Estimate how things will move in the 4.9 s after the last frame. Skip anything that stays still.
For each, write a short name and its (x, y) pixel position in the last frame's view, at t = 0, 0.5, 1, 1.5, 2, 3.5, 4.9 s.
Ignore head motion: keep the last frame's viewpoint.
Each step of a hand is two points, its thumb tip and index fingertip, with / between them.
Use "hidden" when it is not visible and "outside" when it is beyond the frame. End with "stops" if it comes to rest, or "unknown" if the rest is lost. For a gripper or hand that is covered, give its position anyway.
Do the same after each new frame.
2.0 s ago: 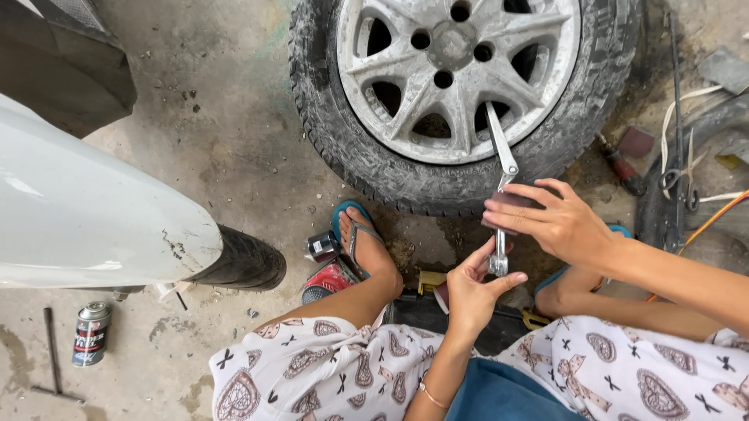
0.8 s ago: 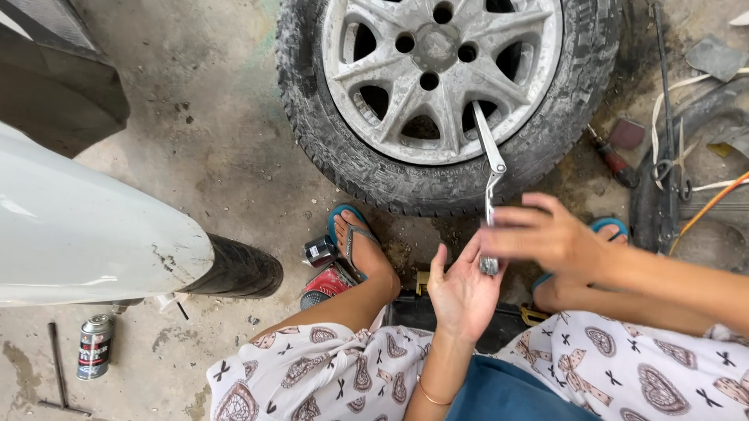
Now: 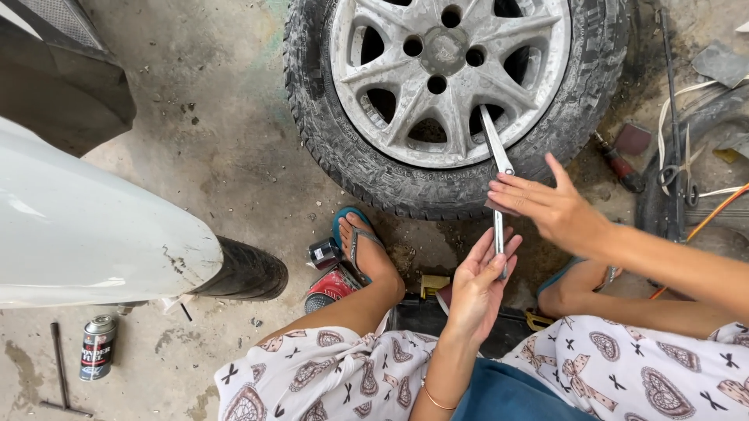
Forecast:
small maroon sandpaper piece: (502, 203) (501, 202) (499, 202) (504, 197) (516, 177) (512, 200) (510, 181)
right hand: (523, 205)/(492, 198) (520, 205)/(493, 200) (515, 207)/(490, 205) (519, 187)/(496, 185) (523, 187)/(503, 184) (520, 220)/(490, 206) (514, 211)/(486, 192)

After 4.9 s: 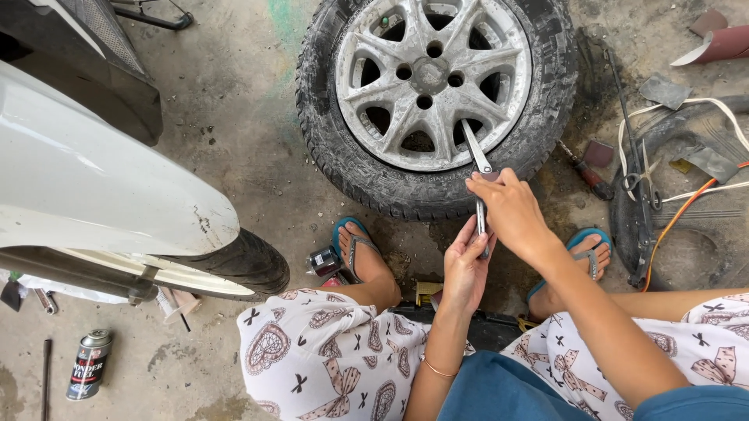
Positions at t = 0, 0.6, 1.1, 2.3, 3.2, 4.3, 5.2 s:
small maroon sandpaper piece: (489, 178) (491, 194) (495, 201) (489, 189) (495, 180) (492, 207) (492, 184)
left hand: (485, 235)/(475, 216) (453, 228)/(476, 211) stops
right hand: (494, 203)/(469, 188) (498, 221)/(473, 207) (498, 228)/(473, 206) (501, 209)/(471, 200) (501, 196)/(478, 190) (498, 236)/(476, 218) (500, 207)/(474, 191)

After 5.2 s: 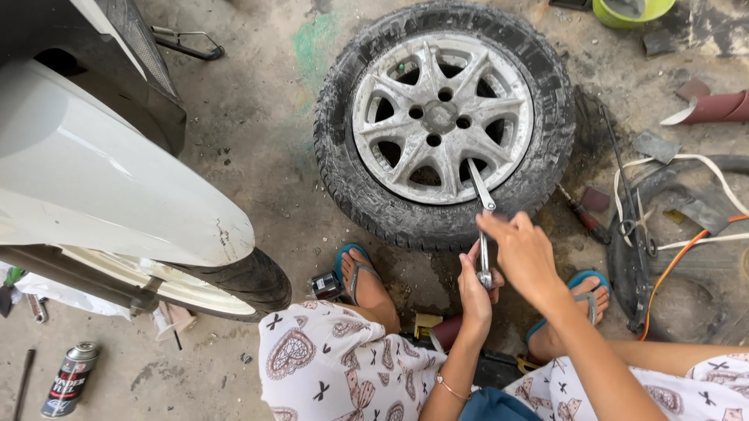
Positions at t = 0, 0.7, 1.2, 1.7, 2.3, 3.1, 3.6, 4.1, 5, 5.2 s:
small maroon sandpaper piece: (496, 220) (498, 225) (502, 223) (502, 221) (501, 229) (503, 235) (504, 221) (505, 236) (501, 232) (497, 218)
right hand: (504, 243)/(479, 226) (502, 253)/(479, 228) (509, 245)/(482, 224) (507, 237)/(484, 222) (501, 247)/(479, 231) (503, 261)/(483, 237) (506, 241)/(484, 224) (506, 260)/(486, 241) (502, 242)/(496, 230) (502, 227)/(487, 224)

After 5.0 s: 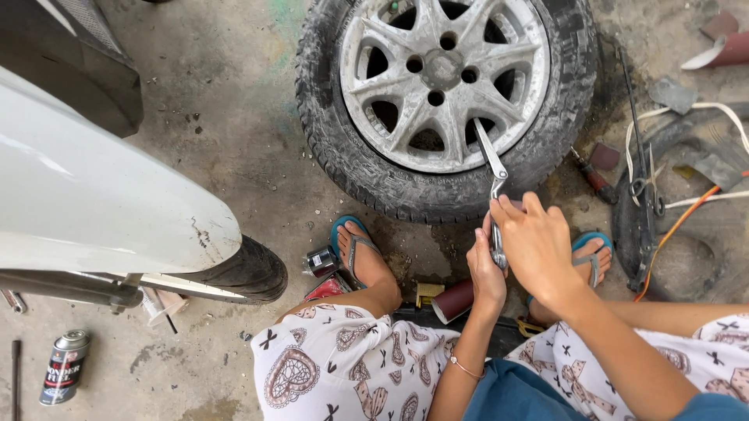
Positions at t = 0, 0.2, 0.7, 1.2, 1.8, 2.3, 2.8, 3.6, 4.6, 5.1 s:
small maroon sandpaper piece: (514, 206) (508, 189) (525, 190) (514, 196) (503, 194) (504, 187) (494, 181) (501, 184) (503, 184) (508, 192)
right hand: (515, 217)/(508, 203) (513, 198)/(496, 195) (534, 183)/(526, 173) (494, 194)/(501, 186) (493, 195)/(499, 190) (494, 185)/(506, 191) (489, 182)/(501, 184) (494, 182)/(505, 184) stops

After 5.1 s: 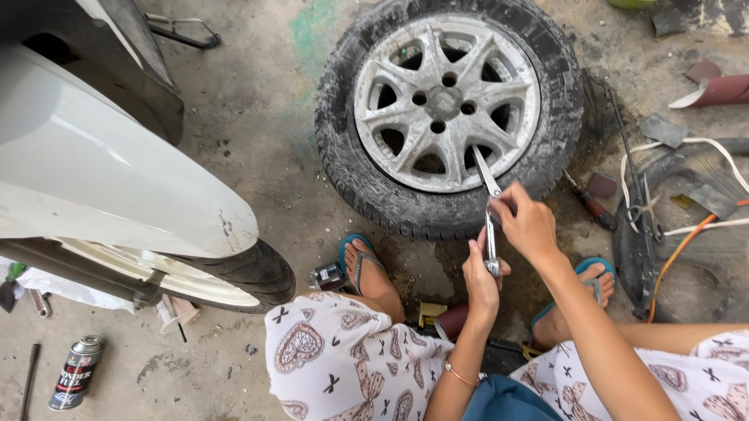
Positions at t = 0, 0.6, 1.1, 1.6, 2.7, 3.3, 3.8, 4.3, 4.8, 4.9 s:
right hand: (490, 205)/(499, 204) (486, 221)/(493, 219) (486, 194)/(495, 194) (488, 208)/(497, 204) (488, 210)/(495, 208) (484, 200)/(494, 199) (481, 203)/(489, 204) (482, 206)/(492, 207) (488, 195)/(496, 197) (491, 197)/(500, 205)

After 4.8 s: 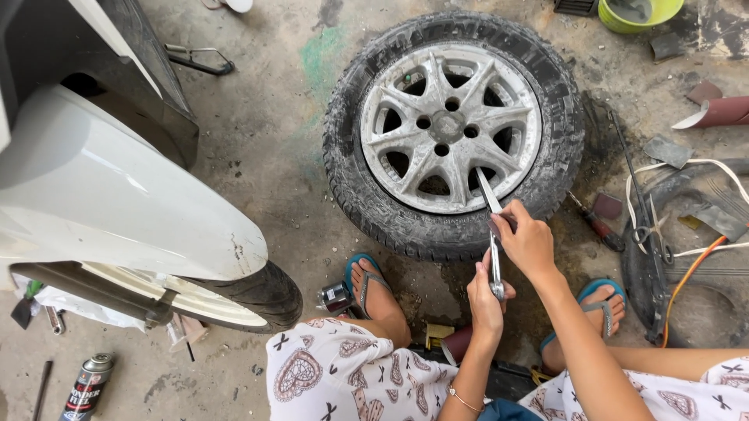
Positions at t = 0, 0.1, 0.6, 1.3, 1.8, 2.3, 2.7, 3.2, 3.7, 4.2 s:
small maroon sandpaper piece: (503, 223) (504, 228) (502, 233) (497, 248) (498, 245) (497, 235) (503, 225) (501, 230) (501, 242) (502, 221)
right hand: (493, 219)/(501, 220) (496, 221)/(505, 229) (493, 227)/(501, 236) (488, 243)/(498, 246) (488, 240)/(499, 247) (489, 229)/(497, 235) (492, 223)/(501, 223) (491, 231)/(498, 230) (490, 241)/(498, 240) (492, 218)/(500, 217)

